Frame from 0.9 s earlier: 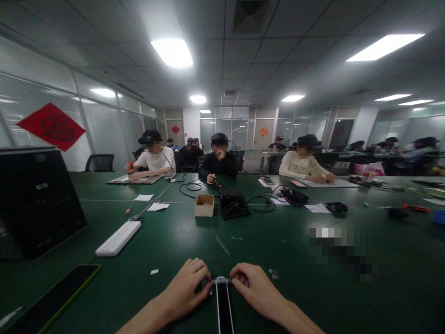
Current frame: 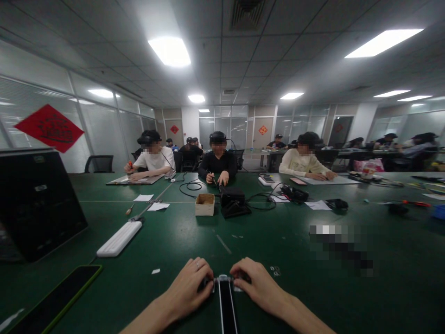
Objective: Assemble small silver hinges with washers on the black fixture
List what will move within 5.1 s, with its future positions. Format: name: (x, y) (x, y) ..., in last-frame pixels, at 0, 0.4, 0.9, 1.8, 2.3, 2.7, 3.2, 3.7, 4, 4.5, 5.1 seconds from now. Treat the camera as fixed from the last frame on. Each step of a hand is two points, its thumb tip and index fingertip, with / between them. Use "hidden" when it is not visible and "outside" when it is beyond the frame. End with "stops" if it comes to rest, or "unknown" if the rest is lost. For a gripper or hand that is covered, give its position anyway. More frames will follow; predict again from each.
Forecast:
tiny silver washer: hidden hidden (275, 268) (274, 261) (245, 269) (235, 275) (235, 275) (236, 274) hidden hidden hidden
right hand: (237, 282)/(231, 277) (238, 280)/(232, 276) (279, 249)/(273, 248) (284, 263)/(276, 266) (249, 271)/(246, 272) (240, 275)/(236, 280) (239, 277)/(236, 278) (240, 277)/(237, 278) (239, 275)/(237, 278) (239, 275)/(237, 280) (237, 277)/(234, 278)

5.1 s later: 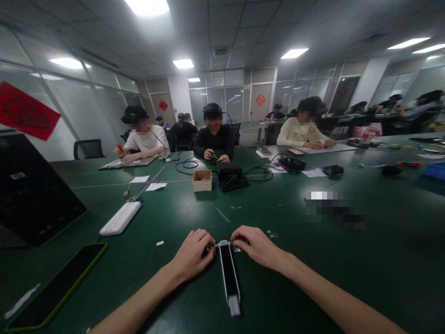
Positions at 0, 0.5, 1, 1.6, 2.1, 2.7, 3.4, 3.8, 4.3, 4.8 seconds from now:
tiny silver washer: hidden (269, 231) (270, 231) (268, 226) (217, 247) (215, 245) hidden hidden hidden hidden
right hand: (234, 242)/(232, 243) (266, 222)/(263, 221) (279, 235)/(274, 236) (274, 230)/(270, 230) (219, 247)/(216, 249) (228, 246)/(222, 244) (237, 245)/(235, 245) (237, 245)/(236, 243) (328, 198)/(326, 196) (344, 202)/(340, 197)

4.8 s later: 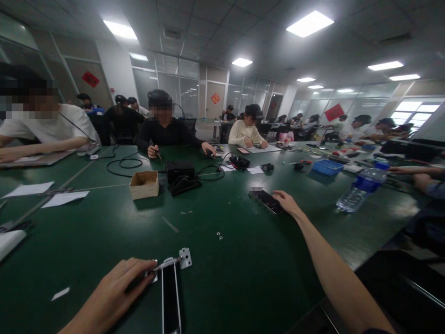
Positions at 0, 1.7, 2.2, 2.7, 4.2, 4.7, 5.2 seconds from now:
tiny silver nut: (218, 234) (218, 234) (218, 234) (219, 234) (183, 258) (180, 258) (180, 259)
right hand: (275, 196)/(272, 192) (279, 201)/(272, 196) (254, 204)/(249, 199) (219, 236)/(217, 239) (182, 265)/(180, 265) stops

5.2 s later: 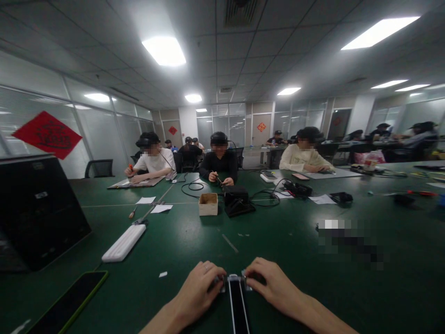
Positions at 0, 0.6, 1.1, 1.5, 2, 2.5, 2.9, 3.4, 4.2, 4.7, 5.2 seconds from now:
right hand: (248, 280)/(244, 281) (247, 279)/(244, 281) (248, 278)/(244, 277) (249, 283)/(246, 278) (249, 281)/(247, 280) (249, 279)/(245, 279) (249, 284)/(246, 283) (249, 295)/(250, 292) (254, 274)/(246, 275) (251, 281)/(246, 276) (250, 281)/(246, 277)

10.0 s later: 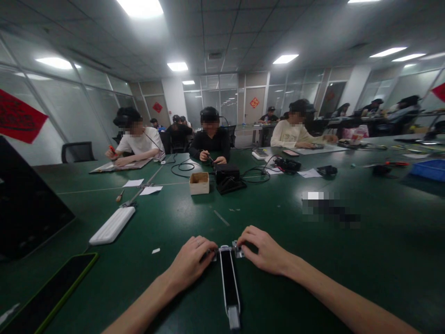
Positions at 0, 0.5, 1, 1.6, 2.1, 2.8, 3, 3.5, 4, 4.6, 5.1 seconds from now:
small silver hinge: (214, 255) (213, 255) (212, 252) (208, 248) (211, 254) stops
left hand: (211, 252)/(218, 252) (211, 252)/(217, 251) (210, 251)/(216, 246) (226, 268)/(230, 261) (208, 251)/(208, 250) (212, 255)/(213, 252) stops
right hand: (242, 247)/(237, 247) (245, 242)/(239, 243) (257, 245)/(258, 246) (228, 263)/(228, 272) (241, 249)/(238, 247) stops

